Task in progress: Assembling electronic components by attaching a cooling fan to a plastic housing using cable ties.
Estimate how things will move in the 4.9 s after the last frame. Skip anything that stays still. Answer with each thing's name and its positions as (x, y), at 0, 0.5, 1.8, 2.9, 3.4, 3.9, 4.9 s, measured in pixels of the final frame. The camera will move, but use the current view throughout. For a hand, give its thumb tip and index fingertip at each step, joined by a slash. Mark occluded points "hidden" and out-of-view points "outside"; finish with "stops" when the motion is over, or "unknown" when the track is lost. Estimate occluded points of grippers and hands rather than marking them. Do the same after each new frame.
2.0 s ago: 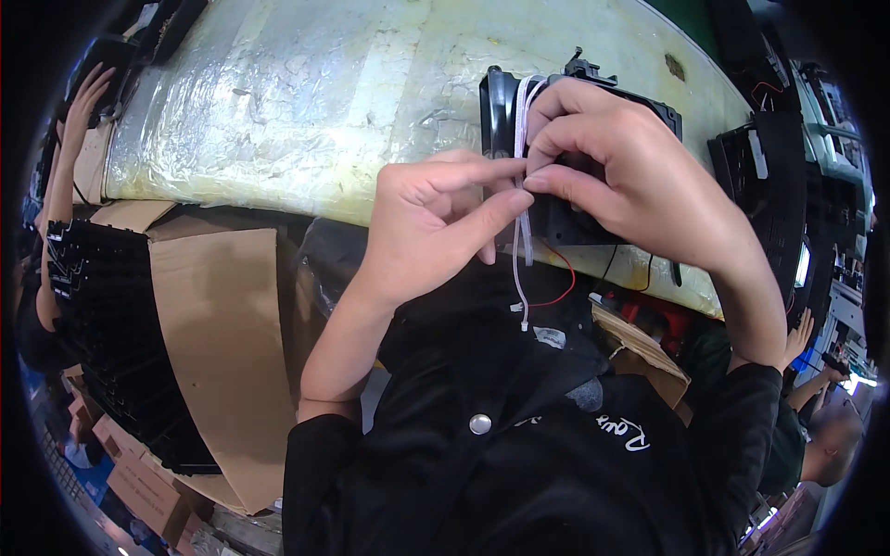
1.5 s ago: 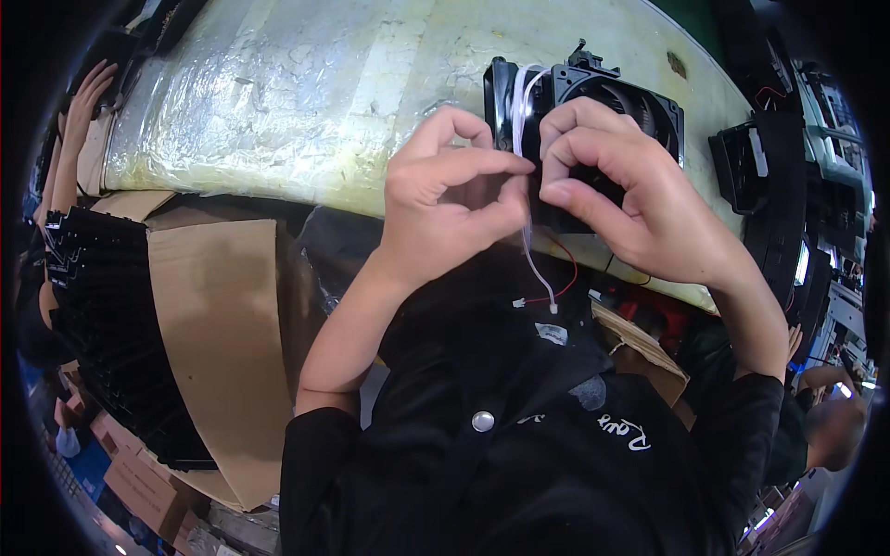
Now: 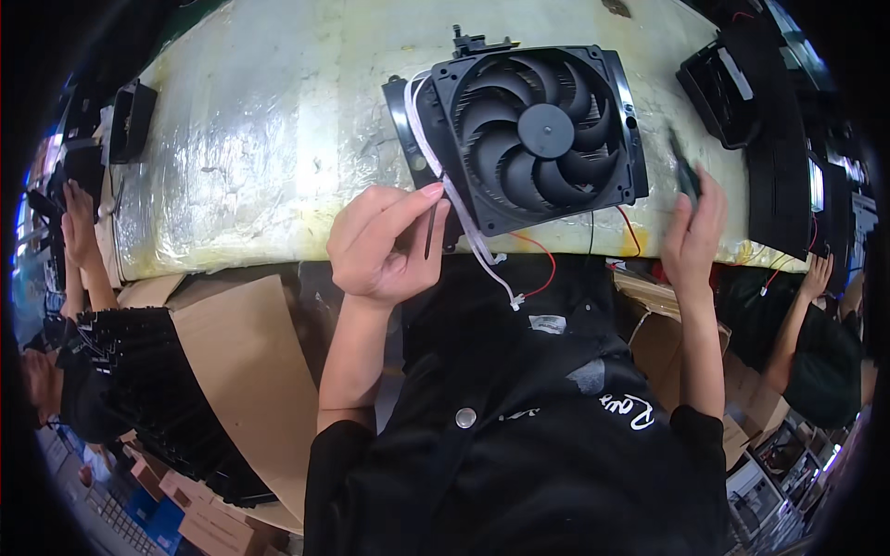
black cooling fan and heatsink assembly: (528, 139) (528, 139) (528, 139) (741, 186) (665, 207) (683, 175) (556, 136)
black plastic housing: hidden hidden hidden outside (587, 27) (502, 65) (373, 55)
green-handled cutting pliers: (686, 174) (512, 183) (700, 166) stops
left hand: (436, 193)/(434, 182) (433, 191)/(422, 184) (379, 267)/(374, 264) outside (507, 171)/(441, 133) outside/(339, 14) (327, 187)/(319, 132)
right hand: (676, 198)/(698, 165) (609, 190)/(535, 135) (562, 233)/(553, 147) (784, 240)/(766, 186) (691, 194)/(670, 171) (599, 59)/(579, 45) (667, 175)/(597, 129)

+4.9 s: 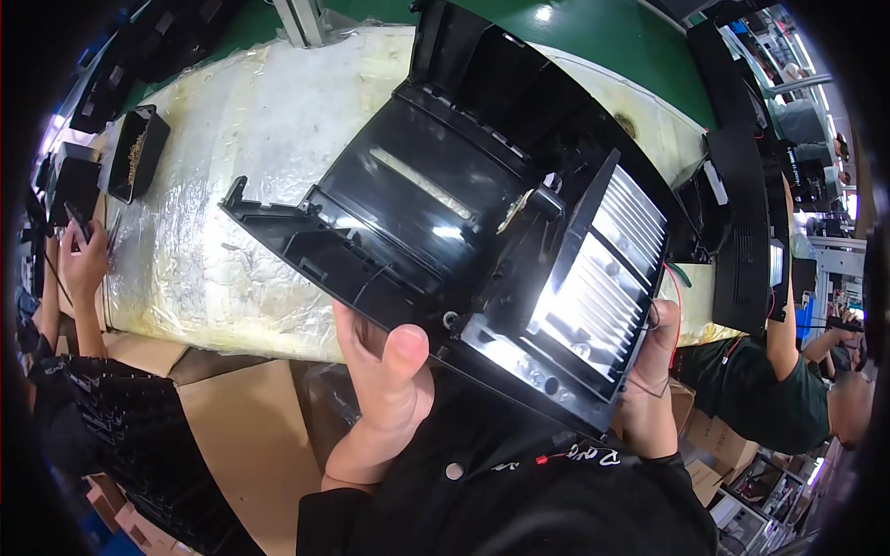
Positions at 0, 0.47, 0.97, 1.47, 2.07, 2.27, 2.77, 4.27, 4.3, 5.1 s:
black cooling fan and heatsink assembly: (577, 278) (563, 287) (541, 279) (527, 239) (599, 7) (601, 7) (633, 36) stops
black cooling fan and heatsink assembly: hidden hidden hidden outside outside outside outside (699, 200) (689, 208) (529, 268)
black plastic housing: (438, 188) (431, 205) (445, 194) (488, 136) (594, 37) (592, 35) (600, 27) stops
left hand: (414, 332)/(366, 245) (402, 299)/(368, 236) (313, 317)/(306, 244) (436, 327)/(459, 253) outside outside (531, 94)/(509, 113) (591, 239)/(556, 179) (574, 249)/(549, 192) (441, 267)/(419, 222)
right hand: (655, 302)/(600, 257) (636, 299)/(585, 270) (632, 409)/(611, 376) (671, 184)/(607, 164) (658, 14)/(641, 13) (651, 4)/(642, 9) outside (733, 228)/(716, 207) (719, 236)/(702, 218) (669, 341)/(649, 308)

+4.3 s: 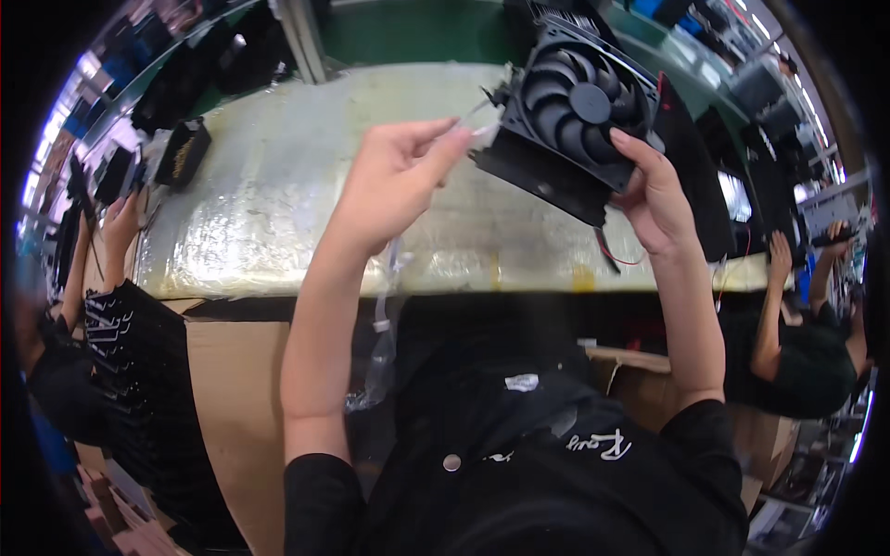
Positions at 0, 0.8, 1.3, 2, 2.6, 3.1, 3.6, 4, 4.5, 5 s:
black cooling fan and heatsink assembly: (577, 114) (477, 199) (475, 206) stops
thin black cable tie: hidden hidden hidden (668, 132) (419, 153) (405, 183) (402, 192) (404, 211) (412, 212) (413, 207)
left hand: (475, 139)/(466, 126) (407, 203)/(392, 177) (401, 208)/(384, 182) (399, 230)/(399, 212) (405, 230)/(408, 210) (387, 227)/(405, 221) (406, 239)/(402, 223) (411, 253)/(403, 232) (398, 232)/(401, 223) (416, 227)/(412, 215)
right hand: (618, 132)/(604, 128) (607, 227)/(583, 209) (613, 151)/(611, 144) (670, 119)/(671, 106) (422, 135)/(417, 127) (401, 170)/(400, 158) (411, 176)/(426, 172) (417, 203)/(432, 193) (422, 201)/(423, 198) (419, 200)/(416, 200)

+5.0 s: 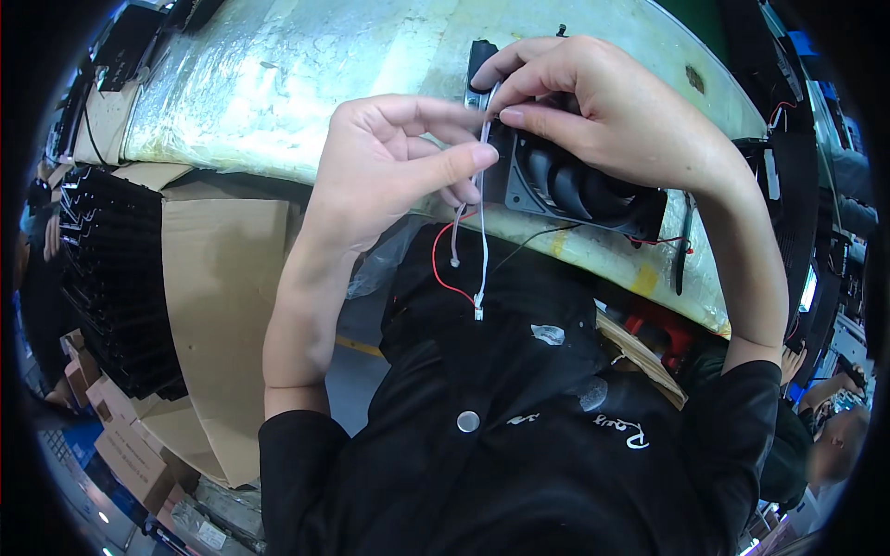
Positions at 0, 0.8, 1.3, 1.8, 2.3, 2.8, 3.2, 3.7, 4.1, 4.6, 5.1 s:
green-handled cutting pliers: (687, 236) (687, 236) (687, 236) (687, 236) (687, 236) (685, 230) (790, 292) (557, 107) (541, 119) (520, 126) (733, 236)
thin black cable tie: (492, 120) (491, 126) (504, 157) (507, 166) (451, 123) (459, 118) (463, 114) (452, 115) (457, 116) (465, 106) hidden
left hand: (486, 149)/(484, 126) (485, 137)/(473, 109) (486, 160)/(498, 147) (462, 162)/(488, 137) (444, 125)/(463, 104) (465, 127)/(471, 108) (470, 125)/(468, 114) (462, 121)/(463, 105) (466, 125)/(467, 108) (478, 125)/(477, 112) (393, 213)/(396, 210)
right hand: (506, 114)/(499, 109) (513, 125)/(506, 115) (529, 185)/(533, 174) (545, 184)/(551, 173) (560, 241)/(559, 236) (680, 249)/(703, 222) (790, 283)/(793, 240) (655, 136)/(550, 63) (626, 142)/(547, 77) (589, 151)/(545, 99) (718, 231)/(736, 209)

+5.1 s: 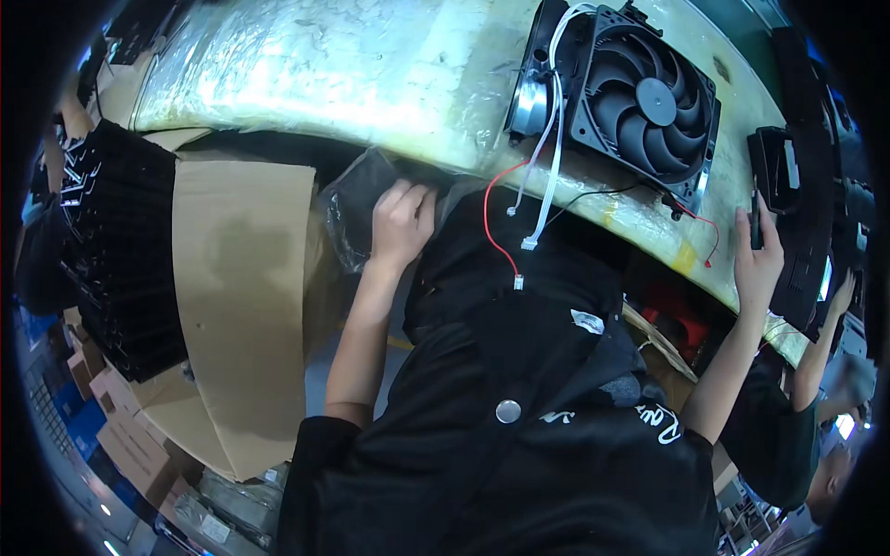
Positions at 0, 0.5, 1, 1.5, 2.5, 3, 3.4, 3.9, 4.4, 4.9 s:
black cooling fan and heatsink assembly: (633, 100) (620, 98) (675, 77) (786, 153) (719, 262) (704, 230) (678, 228) (659, 220) (664, 129) (695, 52)
black plastic housing: hidden hidden hidden outside (647, 62) (633, 68) (621, 70) (607, 79) (653, 73) outside
green-handled cutting pliers: (756, 215) (731, 227) stops
left hand: (420, 190)/(423, 187) (409, 220)/(406, 213) unknown
right hand: (742, 211)/(757, 190) (611, 173)/(613, 88) (700, 163)/(737, 83) (824, 242)/(809, 175) (778, 338)/(764, 273) (752, 302)/(721, 236) (721, 294)/(696, 241) (705, 274)/(676, 239) (764, 387)/(765, 336) (811, 106)/(754, 68)

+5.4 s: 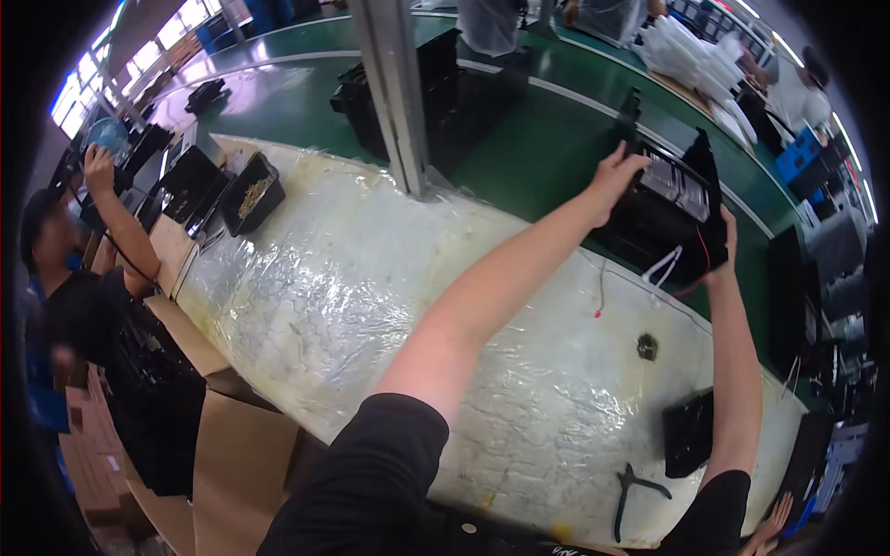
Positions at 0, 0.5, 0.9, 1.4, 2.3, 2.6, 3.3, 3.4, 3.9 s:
black cooling fan and heatsink assembly: (670, 195) (713, 212) stops
black cooling fan and heatsink assembly: (359, 100) (359, 100) (359, 100) (390, 86) (63, 341) (266, 549) (608, 488) (608, 486) (599, 479)
black plastic housing: (661, 215) (688, 222) stops
left hand: (656, 160)/(630, 147) (500, 218)/(495, 225) (352, 74)/(336, 103) (404, 78)/(395, 89) (179, 203)/(150, 200) (303, 497)/(237, 433) (431, 533)/(361, 500) (405, 547)/(361, 492) (300, 469)/(328, 475)
right hand: (728, 208)/(705, 198) (586, 98)/(580, 108) (443, 265)/(456, 283) (439, 269)/(454, 283) (309, 275)/(340, 236) (355, 489)/(302, 237) outside/(683, 463) outside/(684, 464) outside/(678, 457)

